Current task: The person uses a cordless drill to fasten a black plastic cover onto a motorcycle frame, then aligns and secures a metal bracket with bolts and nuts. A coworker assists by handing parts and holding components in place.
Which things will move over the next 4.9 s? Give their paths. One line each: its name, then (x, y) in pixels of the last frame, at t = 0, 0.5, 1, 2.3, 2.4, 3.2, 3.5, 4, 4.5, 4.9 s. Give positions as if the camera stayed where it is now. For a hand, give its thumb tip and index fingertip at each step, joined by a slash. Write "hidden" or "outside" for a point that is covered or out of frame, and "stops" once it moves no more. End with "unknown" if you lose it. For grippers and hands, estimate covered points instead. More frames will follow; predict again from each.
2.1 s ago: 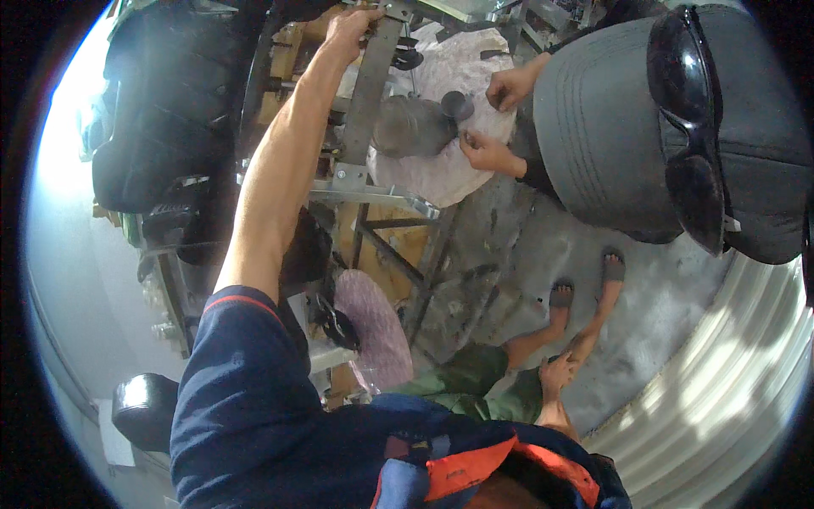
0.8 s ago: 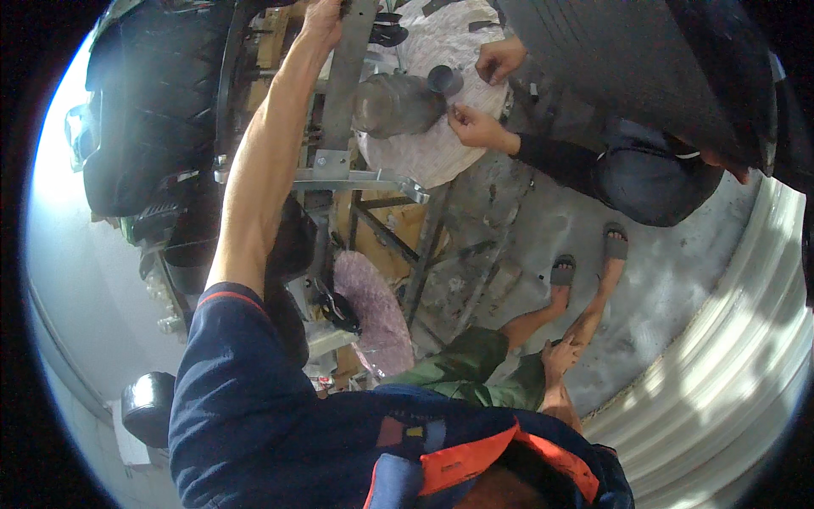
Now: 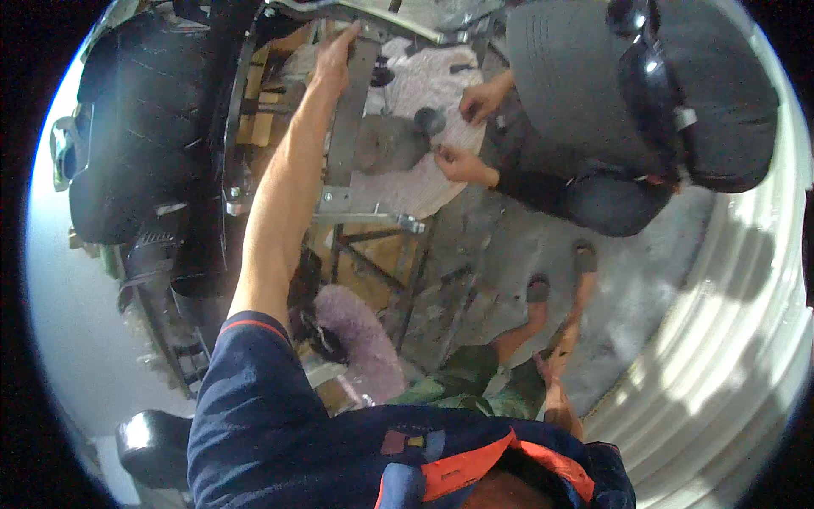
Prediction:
left hand: (355, 23)/(355, 23) (331, 53)/(340, 60) (509, 320)/(506, 324) (380, 207)/(372, 197) (372, 206)/(368, 195) (339, 217)/(336, 185) (360, 211)/(359, 184) (362, 213)/(365, 185) (363, 207)/(367, 186) (344, 209)/(368, 183)
right hand: (538, 356)/(561, 346) (671, 383)/(692, 362) unknown

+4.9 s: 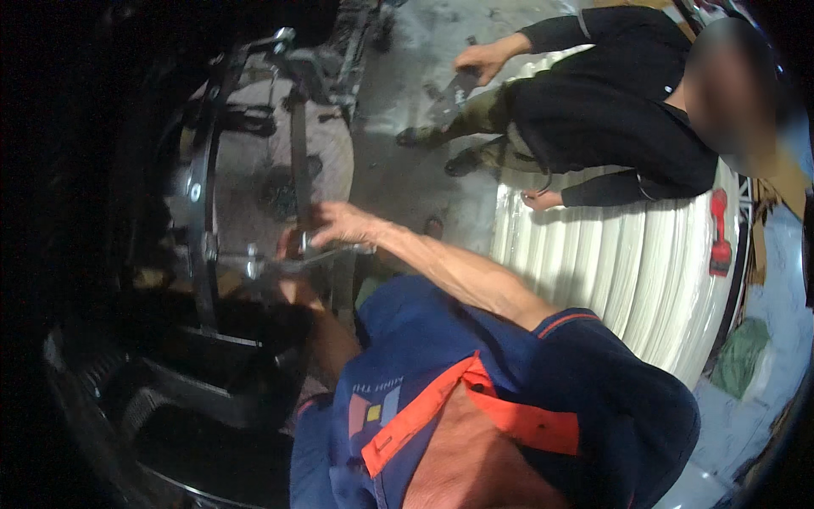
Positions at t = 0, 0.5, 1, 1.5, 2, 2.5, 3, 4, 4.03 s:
plain gray steel bracket plate: (299, 159) (295, 154) (299, 159) (294, 159) (291, 159) (304, 154) (318, 157) stops
left hand: (291, 255)/(298, 228) (288, 254)/(283, 240) (289, 247)/(295, 232) (298, 244)/(296, 225) (298, 242)/(298, 236) (299, 228)/(306, 196) (312, 233)/(317, 193) (298, 236)/(313, 199) (298, 236)/(313, 200)
right hand: (316, 247)/(303, 214) (287, 189)/(297, 177) (289, 192)/(293, 181) (287, 187)/(288, 181) (279, 183)/(277, 180) (301, 180)/(305, 176) (320, 247)/(325, 238) (321, 248)/(326, 244) (321, 249)/(327, 244)

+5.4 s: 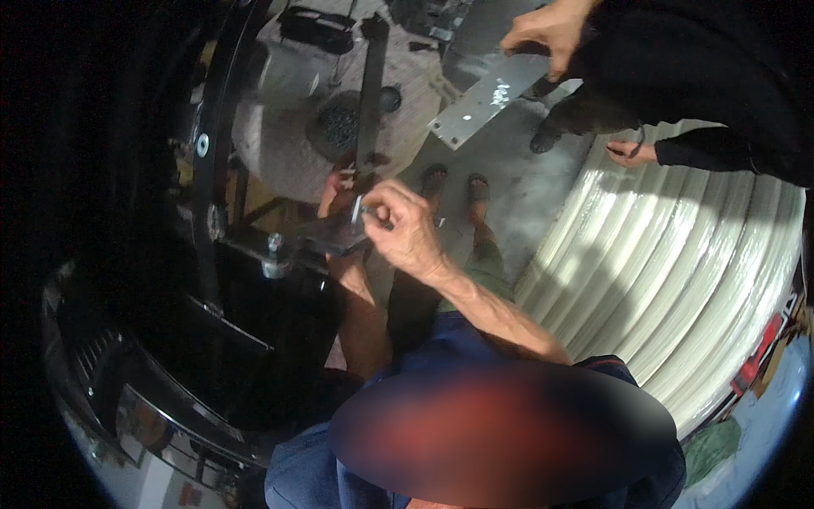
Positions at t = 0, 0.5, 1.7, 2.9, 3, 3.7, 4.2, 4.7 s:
plain gray steel bracket plate: (371, 95) (362, 108) (376, 112) (333, 129) (329, 132) (337, 104) (435, 112) (235, 35)
left hand: (333, 184)/(358, 153) (321, 191)/(353, 150) (338, 196)/(344, 184) (300, 188)/(299, 178) (296, 186)/(288, 178) (322, 237)/(320, 229) (391, 268)/(390, 263) (419, 290)/(421, 284)
right hand: (368, 217)/(369, 205) (362, 216)/(366, 208) (382, 78)/(369, 86) (318, 68)/(325, 74) (311, 72)/(318, 78) (318, 63)/(332, 68) (389, 160)/(389, 147) (156, 70)/(172, 35)

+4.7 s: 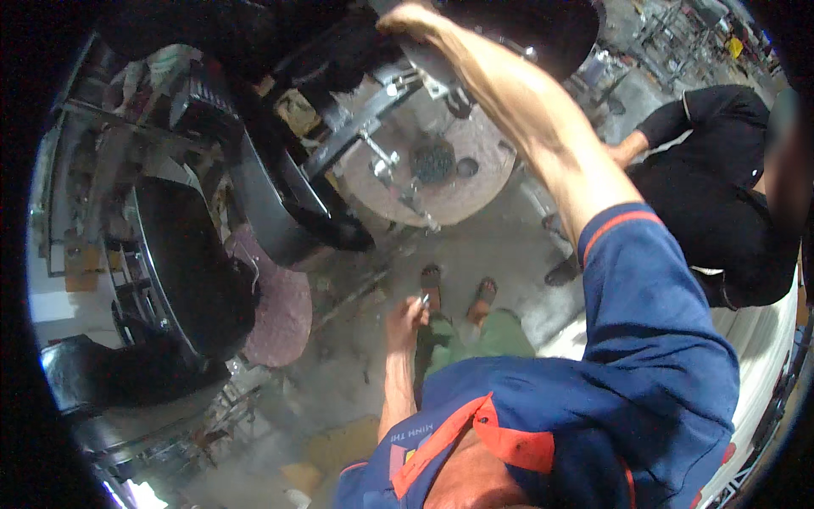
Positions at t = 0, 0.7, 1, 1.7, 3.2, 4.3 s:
plain gray steel bracket plate: (422, 53) (441, 81) stops
steel bracket plate with white writing: (607, 208) (607, 208) (607, 208) (511, 225) (561, 291) (535, 282)
left hand: (418, 301)/(421, 300) (378, 213)/(375, 205) (367, 192)/(369, 180) (367, 186)/(371, 178) (385, 188)/(394, 182) (395, 192)/(402, 189)
right hand: (377, 30)/(395, 20) (521, 190)/(522, 195) (559, 200)/(556, 203) (493, 229)/(500, 224) (567, 276)/(591, 265) (538, 271)/(540, 282)

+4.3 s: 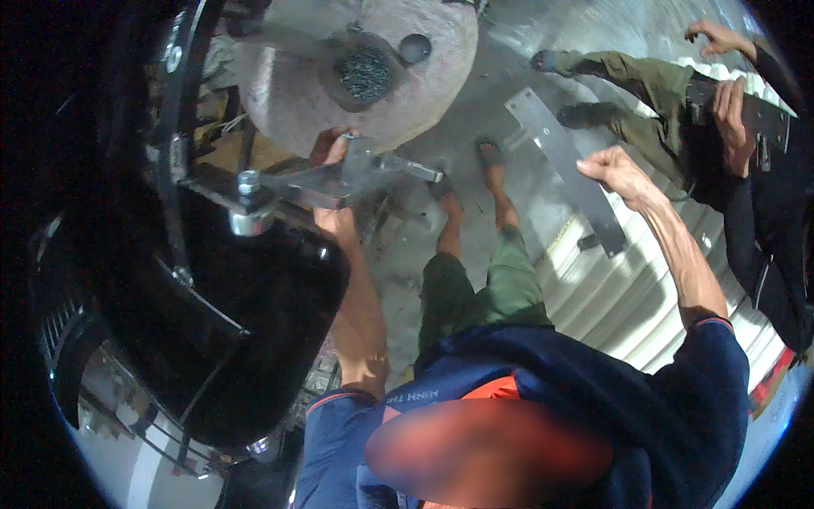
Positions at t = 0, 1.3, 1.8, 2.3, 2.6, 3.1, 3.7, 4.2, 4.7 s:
steel bracket plate with white writing: (568, 168) (537, 111) (543, 105) (550, 105) (551, 105) (542, 105) (545, 109) (539, 108) (539, 97)
left hand: (332, 149)/(340, 137) (320, 162)/(328, 141) (323, 153)/(330, 139) (329, 162)/(329, 135) (299, 156)/(312, 131) (301, 149)/(307, 133) (285, 150)/(295, 132) (298, 150)/(301, 133) (288, 154)/(296, 136)
right hand: (576, 166)/(581, 178) (571, 80)/(505, 59) (573, 80)/(507, 61) (581, 81)/(518, 60) (582, 81)/(518, 61) (572, 77)/(508, 59) stops

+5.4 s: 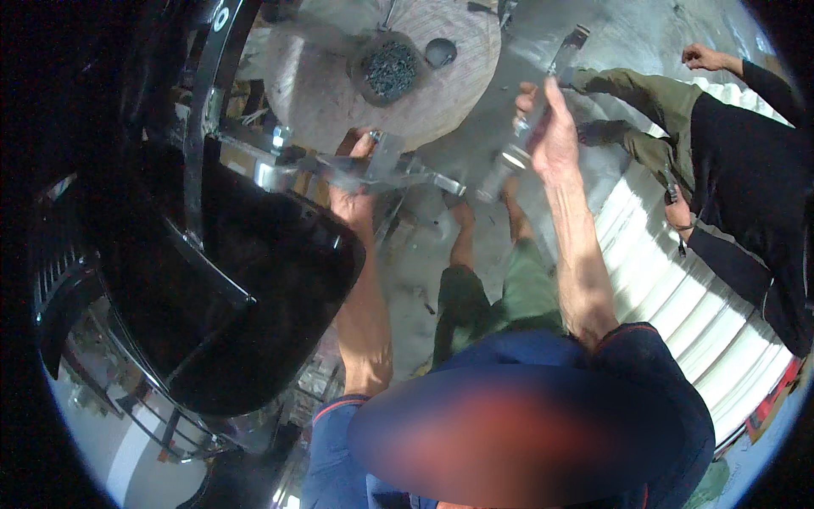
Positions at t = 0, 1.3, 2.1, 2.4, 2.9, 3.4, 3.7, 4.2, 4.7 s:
steel bracket plate with white writing: (534, 117) (486, 79) (474, 64) (471, 75) (481, 68) (466, 72) (454, 59) (449, 47) (446, 57)
small silver bolt: hidden (401, 132) (398, 133) (397, 134) (403, 119) (395, 116) (388, 122) (407, 134) (426, 146)
left hand: (370, 154)/(372, 144) (387, 124)/(384, 120) (377, 115)/(380, 112) (387, 115)/(388, 120) (390, 102)/(394, 115) (359, 152)/(394, 118) (427, 166)/(382, 110) (433, 156)/(370, 120) (374, 131)/(407, 109)
right hand: (556, 81)/(526, 88) (505, 19)/(504, 45) (498, 10)/(490, 30) (500, 12)/(492, 29) (500, 17)/(489, 32) (490, 13)/(484, 31) (470, 8)/(462, 26) (448, 12)/(451, 33) (445, 15)/(441, 33)

